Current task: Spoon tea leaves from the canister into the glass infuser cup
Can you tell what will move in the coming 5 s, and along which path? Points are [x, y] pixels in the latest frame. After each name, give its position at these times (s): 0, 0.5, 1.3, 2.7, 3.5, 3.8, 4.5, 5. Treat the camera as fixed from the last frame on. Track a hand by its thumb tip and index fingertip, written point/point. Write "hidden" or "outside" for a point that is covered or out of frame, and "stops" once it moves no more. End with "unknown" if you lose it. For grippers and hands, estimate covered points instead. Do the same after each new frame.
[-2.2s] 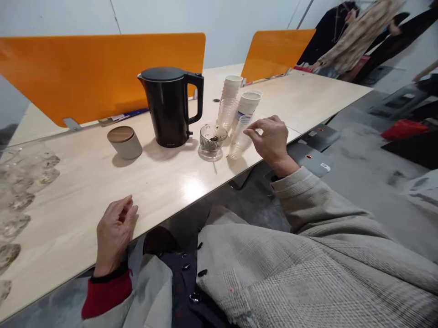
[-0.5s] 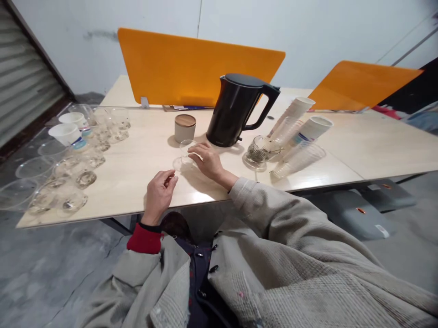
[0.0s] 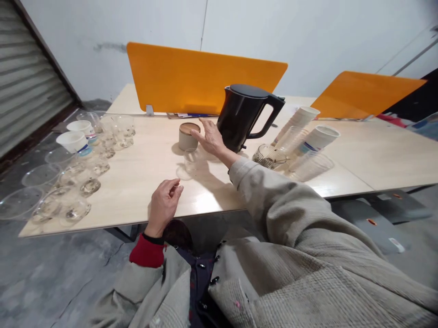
gray ceramic tea canister: [188, 138] [190, 137] [200, 182] [195, 184] [194, 182] [195, 181] [195, 183] [197, 189]
round wooden lid: [189, 128] [191, 127] [202, 174] [234, 166] [234, 174] stops
small gold spoon: [262, 171] [262, 171] [262, 171] [262, 171] [269, 157] [275, 156] [222, 174] [216, 180]
left hand: [182, 186]/[182, 183] [182, 186]/[183, 182] [193, 195]/[181, 171] [193, 199]/[186, 179] [193, 197]/[184, 182] [194, 199]/[185, 183] [194, 200]/[185, 180] [197, 203]/[186, 183]
right hand: [190, 130]/[196, 119] [184, 134]/[192, 120] [190, 187]/[199, 161] [227, 163]/[233, 156] [275, 152]/[275, 152] [291, 146]/[281, 151] [242, 166]/[237, 175] [225, 168]/[222, 170]

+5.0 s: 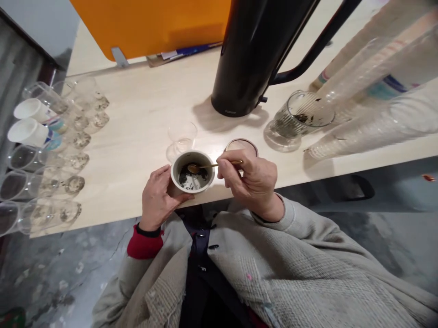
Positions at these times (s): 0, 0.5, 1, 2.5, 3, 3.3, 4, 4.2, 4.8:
small gold spoon: [214, 165] [199, 173] [204, 173] [207, 122] [336, 97] [331, 119] [318, 121] [326, 124] [326, 124]
right hand: [219, 162]/[214, 167] [202, 175]/[199, 180] [206, 163]/[208, 177] [241, 111]/[228, 120] [421, 96]/[377, 107] [369, 109]/[345, 115] [340, 103]/[327, 113] [346, 124]/[373, 112] [183, 197]/[199, 147]

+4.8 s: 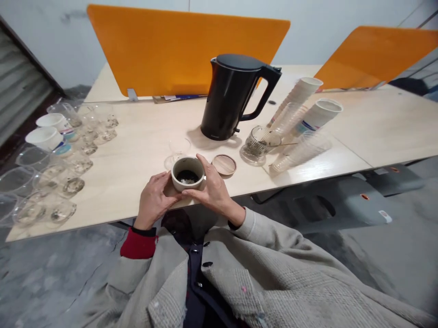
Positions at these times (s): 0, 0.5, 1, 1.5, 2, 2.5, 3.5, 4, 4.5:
gray ceramic tea canister: [188, 175] [188, 176] [208, 137] [177, 124] [173, 130] stops
round wooden lid: [224, 165] [224, 165] [224, 165] [224, 165] [224, 165] [218, 162] [175, 114] [172, 118] [174, 119]
right hand: [180, 193]/[194, 154] [178, 190]/[191, 156] [201, 146]/[224, 111] [172, 125]/[183, 105] [174, 130]/[187, 103] [207, 173]/[209, 153] [166, 121]/[168, 114] [158, 125]/[164, 118] [178, 152]/[185, 131]

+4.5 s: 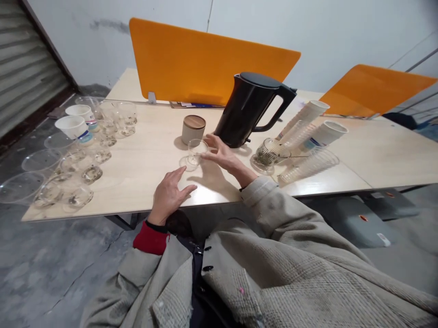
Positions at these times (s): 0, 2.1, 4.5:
black electric kettle: [246, 109] [250, 127] [254, 159]
left hand: [195, 184]/[187, 167] [193, 184]/[190, 163] [259, 187]/[243, 172]
right hand: [198, 152]/[203, 134] [280, 105]/[273, 111] [254, 107]/[278, 113]

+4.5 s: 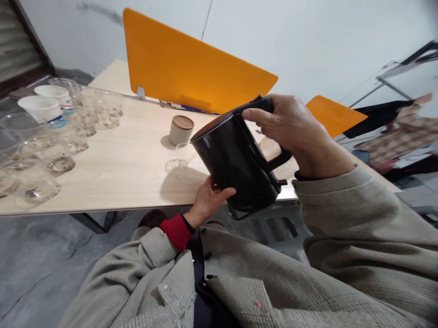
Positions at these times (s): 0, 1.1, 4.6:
black electric kettle: [236, 161] [235, 160] [228, 119]
left hand: [239, 187]/[226, 175] [236, 186]/[226, 176] [196, 188]/[194, 175]
right hand: [239, 113]/[259, 121] [232, 114]/[243, 120] [265, 105]/[266, 102]

